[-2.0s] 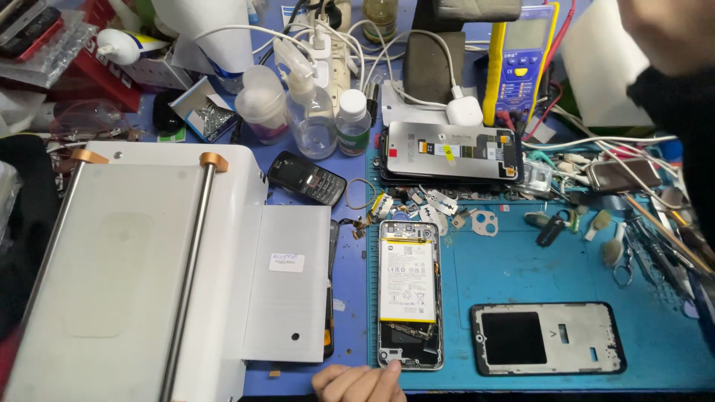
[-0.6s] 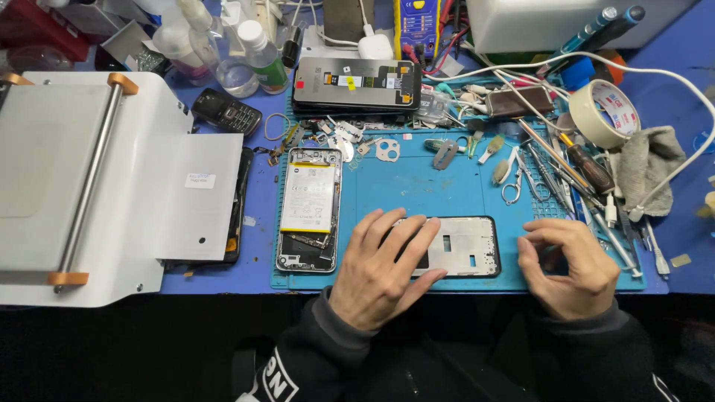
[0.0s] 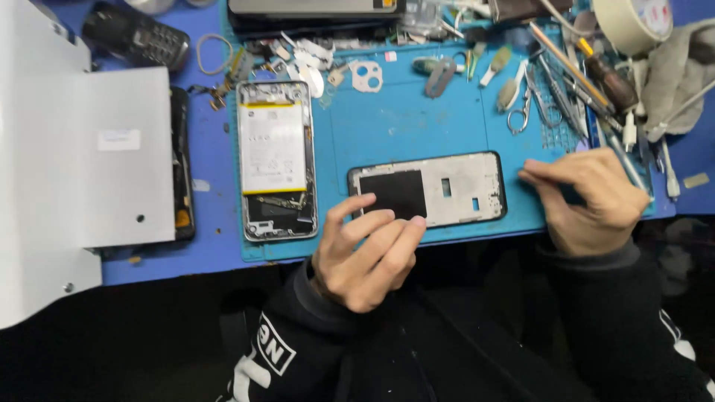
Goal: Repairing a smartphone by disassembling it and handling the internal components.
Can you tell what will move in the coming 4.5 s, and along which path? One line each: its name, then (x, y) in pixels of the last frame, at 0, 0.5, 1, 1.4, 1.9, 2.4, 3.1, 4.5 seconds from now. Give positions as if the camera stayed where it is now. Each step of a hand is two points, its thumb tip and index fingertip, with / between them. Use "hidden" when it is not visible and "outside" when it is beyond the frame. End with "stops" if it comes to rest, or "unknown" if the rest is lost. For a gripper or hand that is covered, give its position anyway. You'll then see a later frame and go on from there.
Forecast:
phone mid-frame with silver plate and black rim: (427, 192) (420, 187) (420, 187) (422, 186) (427, 186) (440, 177) (444, 184) (435, 183)
left hand: (408, 236)/(417, 219) (391, 246)/(382, 253) (380, 236)/(370, 244) (419, 229)/(422, 205) (460, 232)/(446, 172) (464, 221)/(447, 173) (468, 220)/(449, 172) (458, 214)/(443, 169)
right hand: (523, 171)/(534, 164) (616, 245)/(557, 241) unknown

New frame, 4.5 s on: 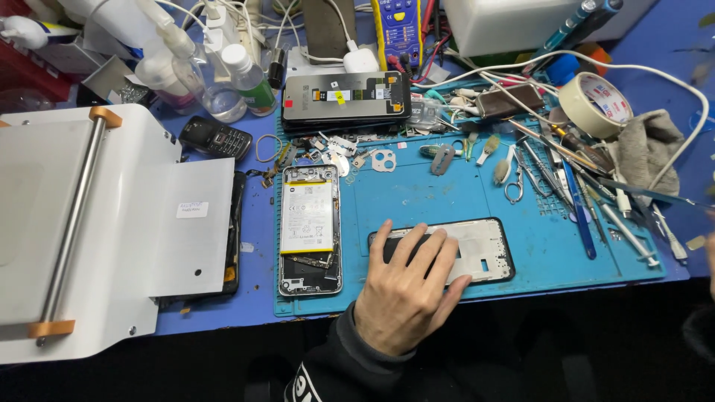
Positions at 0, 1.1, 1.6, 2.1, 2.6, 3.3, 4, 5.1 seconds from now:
phone mid-frame with silver plate and black rim: (444, 255) (442, 270) (442, 270) (441, 273) (441, 283) (444, 283) (441, 288) (439, 289)
metal scalpel: (661, 197) (439, 299) (541, 341) (617, 292) (611, 301) (607, 303) (583, 327) (566, 316)
left hand: (467, 282)/(449, 243) (433, 310)/(447, 298) outside/(475, 304) (488, 318)/(469, 251) (474, 304)/(474, 275) (493, 305)/(474, 274) (477, 304)/(477, 283) (475, 306)/(477, 284)
right hand: (643, 256)/(640, 239) (529, 292)/(530, 280) (574, 338)/(549, 312) (586, 274)/(601, 274) (574, 278)/(586, 274) (572, 288)/(568, 270) (549, 309)/(539, 290) (551, 310)/(510, 290)

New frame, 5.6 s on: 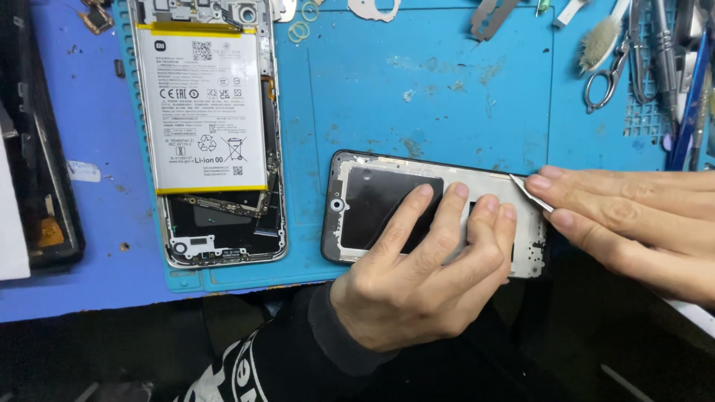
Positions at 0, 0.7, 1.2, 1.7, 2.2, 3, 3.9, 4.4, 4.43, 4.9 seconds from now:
phone mid-frame with silver plate and black rim: (436, 216) (426, 214) (432, 212) (437, 212) (436, 212) (438, 212) (417, 222) stops
metal scalpel: (620, 266) (591, 257) (644, 195) (543, 230) (506, 233) (495, 234) (486, 231) (480, 229) stops
left hand: (490, 247)/(501, 204) (484, 251)/(493, 210) (486, 255)/(491, 213) (482, 277)/(473, 234) (479, 267)/(470, 232) (479, 265)/(471, 234) (419, 280)/(427, 244) (419, 271)/(421, 244) stops
right hand: (591, 243)/(551, 214) (576, 238)/(532, 208) (678, 210)/(639, 186) (508, 207)/(485, 188) (502, 227)/(465, 196) (490, 232)/(462, 210) (485, 233)/(456, 204) (487, 247)/(452, 203) (490, 250)/(453, 206) (483, 244)/(449, 202)

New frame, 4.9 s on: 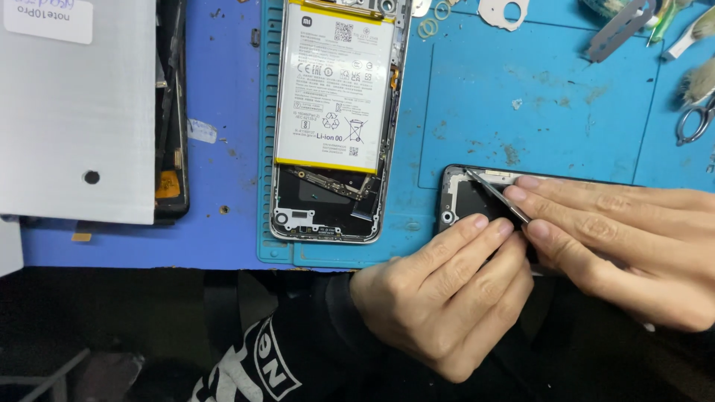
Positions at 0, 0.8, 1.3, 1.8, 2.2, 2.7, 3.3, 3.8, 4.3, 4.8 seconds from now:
metal scalpel: (559, 248) (558, 247) (546, 249) (553, 245) (555, 248) (545, 247) (549, 246) (542, 244) (549, 249) (548, 250)

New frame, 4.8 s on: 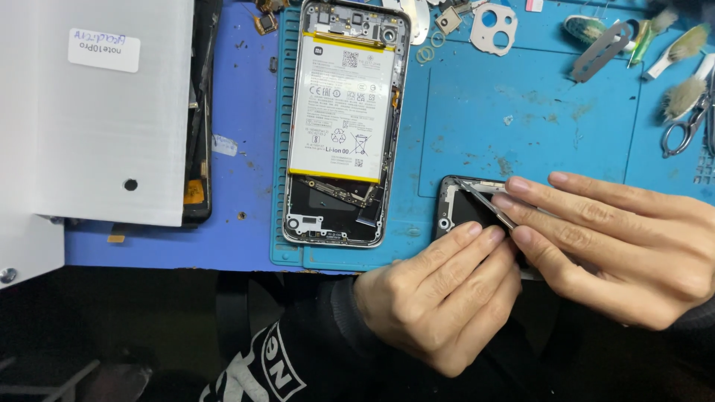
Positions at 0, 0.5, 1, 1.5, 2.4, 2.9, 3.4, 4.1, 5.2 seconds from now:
right hand: (543, 251)/(520, 222) (547, 256)/(520, 220) (539, 251)/(517, 220) (549, 269)/(521, 225) (553, 268)/(520, 227) (554, 270)/(520, 225) (556, 266)/(523, 222) (554, 259)/(527, 223) (529, 252)/(517, 218)

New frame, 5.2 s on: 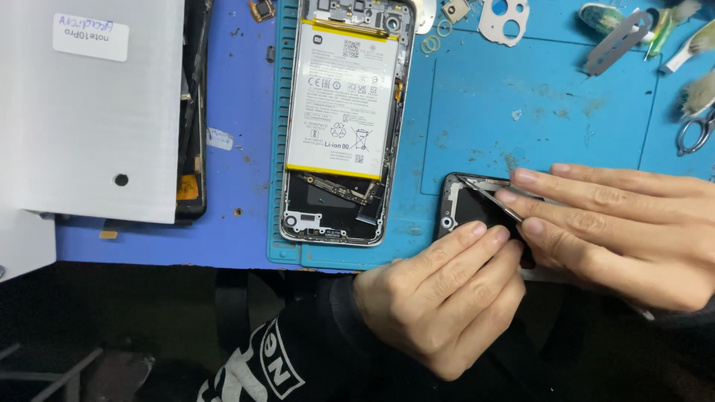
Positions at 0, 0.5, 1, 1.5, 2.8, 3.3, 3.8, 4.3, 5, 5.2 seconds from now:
phone mid-frame with silver plate and black rim: (530, 231) (527, 230) (529, 230) (530, 230) (546, 226) (548, 224) (556, 229) stops
metal scalpel: (554, 247) (565, 250) (563, 249) (562, 248) (602, 256) (603, 251) (641, 263) (652, 263) (670, 269) (701, 274)
left hand: (511, 289)/(508, 264) (506, 288)/(504, 262) (508, 287)/(503, 260) (508, 287)/(503, 263) (521, 274)/(511, 256) (523, 269)/(513, 253) (527, 272)/(522, 257) (520, 273)/(523, 254) stops
right hand: (541, 253)/(529, 217) (562, 270)/(538, 223) (546, 252)/(534, 220) (546, 253)/(536, 218) (587, 268)/(564, 230) (602, 276)/(572, 227) (633, 277)/(601, 231) (634, 270)/(617, 233) (664, 279)/(639, 241) (671, 277)/(663, 243)

